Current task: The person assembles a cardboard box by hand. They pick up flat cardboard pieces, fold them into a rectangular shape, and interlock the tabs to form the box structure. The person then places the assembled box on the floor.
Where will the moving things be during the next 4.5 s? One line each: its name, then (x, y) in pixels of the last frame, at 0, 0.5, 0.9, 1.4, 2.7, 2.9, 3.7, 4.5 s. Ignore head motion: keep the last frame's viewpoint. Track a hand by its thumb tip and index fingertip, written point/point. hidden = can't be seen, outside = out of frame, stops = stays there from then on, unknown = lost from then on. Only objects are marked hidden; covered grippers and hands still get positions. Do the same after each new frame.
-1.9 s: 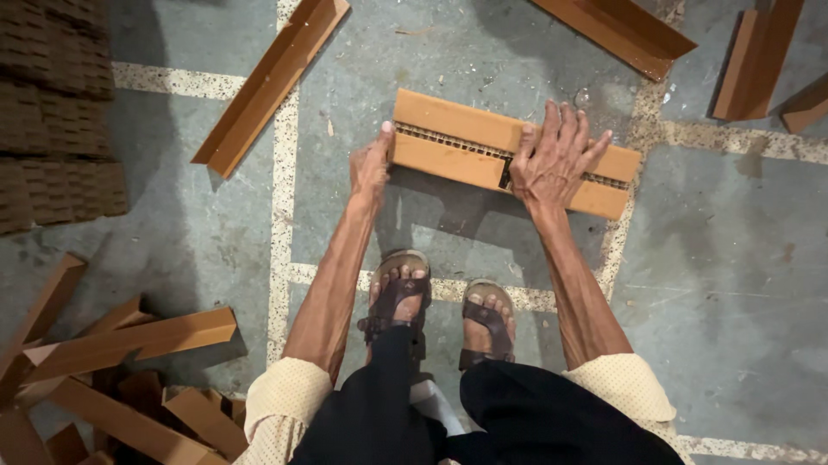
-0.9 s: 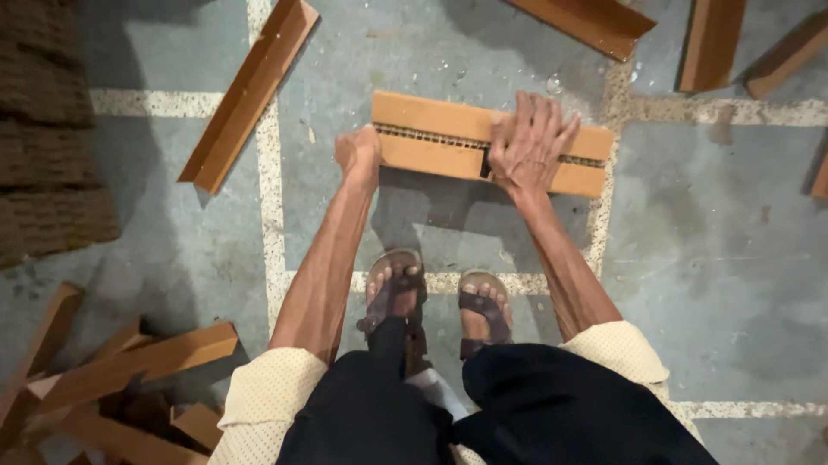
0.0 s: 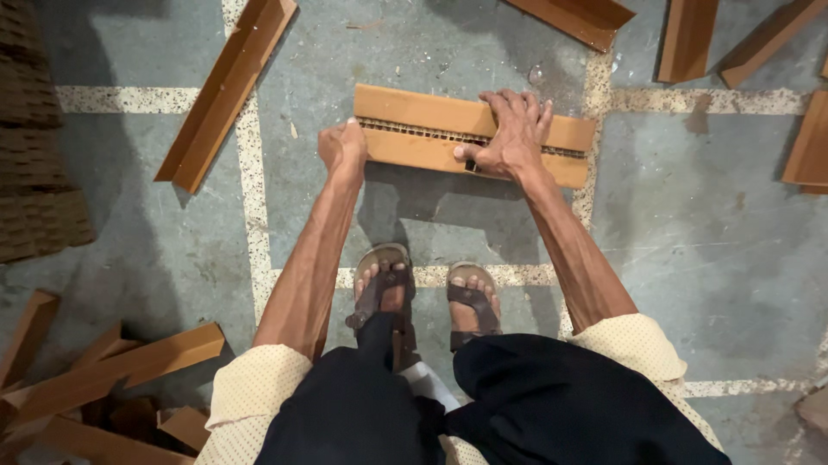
honeycomb cardboard block with brown edge guards: (474, 136) (454, 133) (452, 133) (455, 128) (475, 116) (478, 133) (466, 145) (460, 144)
left hand: (353, 119)/(361, 138) (341, 119)/(350, 132) (339, 117)/(350, 136) (341, 110)/(349, 136) (332, 121)/(350, 125) (369, 125)/(349, 103) (453, 104)/(443, 83) (438, 101)/(426, 97)
right hand: (455, 159)/(485, 95) (481, 127)/(514, 81) (548, 102)/(588, 74) (495, 89)/(531, 52) (626, 145)/(581, 151) (639, 138)/(604, 163) (478, 95)/(497, 66) (593, 78)/(645, 49)

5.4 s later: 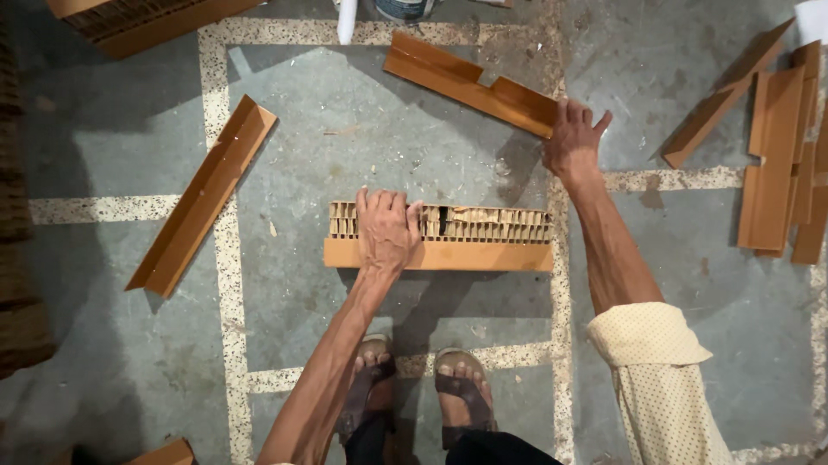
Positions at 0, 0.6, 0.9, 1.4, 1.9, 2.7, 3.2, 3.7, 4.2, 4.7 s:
notched brown cardboard angle strip: (479, 88) (494, 106) (519, 96) (426, 136) (395, 144) (381, 143) (411, 131) (435, 181) (428, 193) (433, 207)
left hand: (417, 205)/(405, 199) (413, 201)/(407, 189) (454, 216)/(433, 175) (464, 228)/(464, 192) (454, 219)/(449, 186) (448, 206)/(449, 210) (466, 219)/(464, 209) (378, 230)/(350, 140) (381, 228)/(347, 142) (417, 240)/(393, 160)
right hand: (548, 144)/(564, 100) (564, 171)/(571, 146) (549, 205)/(545, 184) (472, 268)/(479, 213) (468, 248)/(472, 208) (462, 238)/(463, 237) (470, 238)/(489, 176) (494, 224)/(497, 201) (438, 266)/(479, 153) (449, 248)/(454, 173)

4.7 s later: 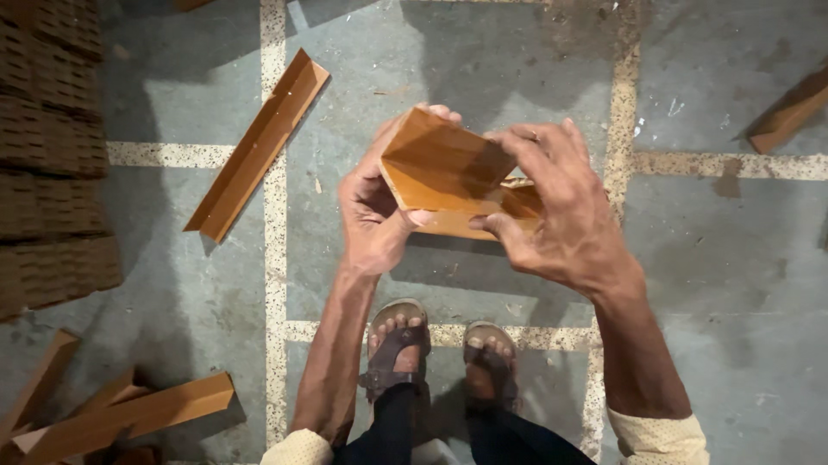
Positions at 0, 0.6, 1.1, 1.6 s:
notched brown cardboard angle strip: (463, 177) (468, 186) (445, 181) (446, 175)
left hand: (439, 210)/(425, 124) (452, 211)/(448, 152) (435, 177)/(428, 175) (439, 178)/(426, 155)
right hand: (479, 222)/(492, 142) (504, 212)/(504, 159) (496, 187)/(492, 178) (495, 182)/(494, 178)

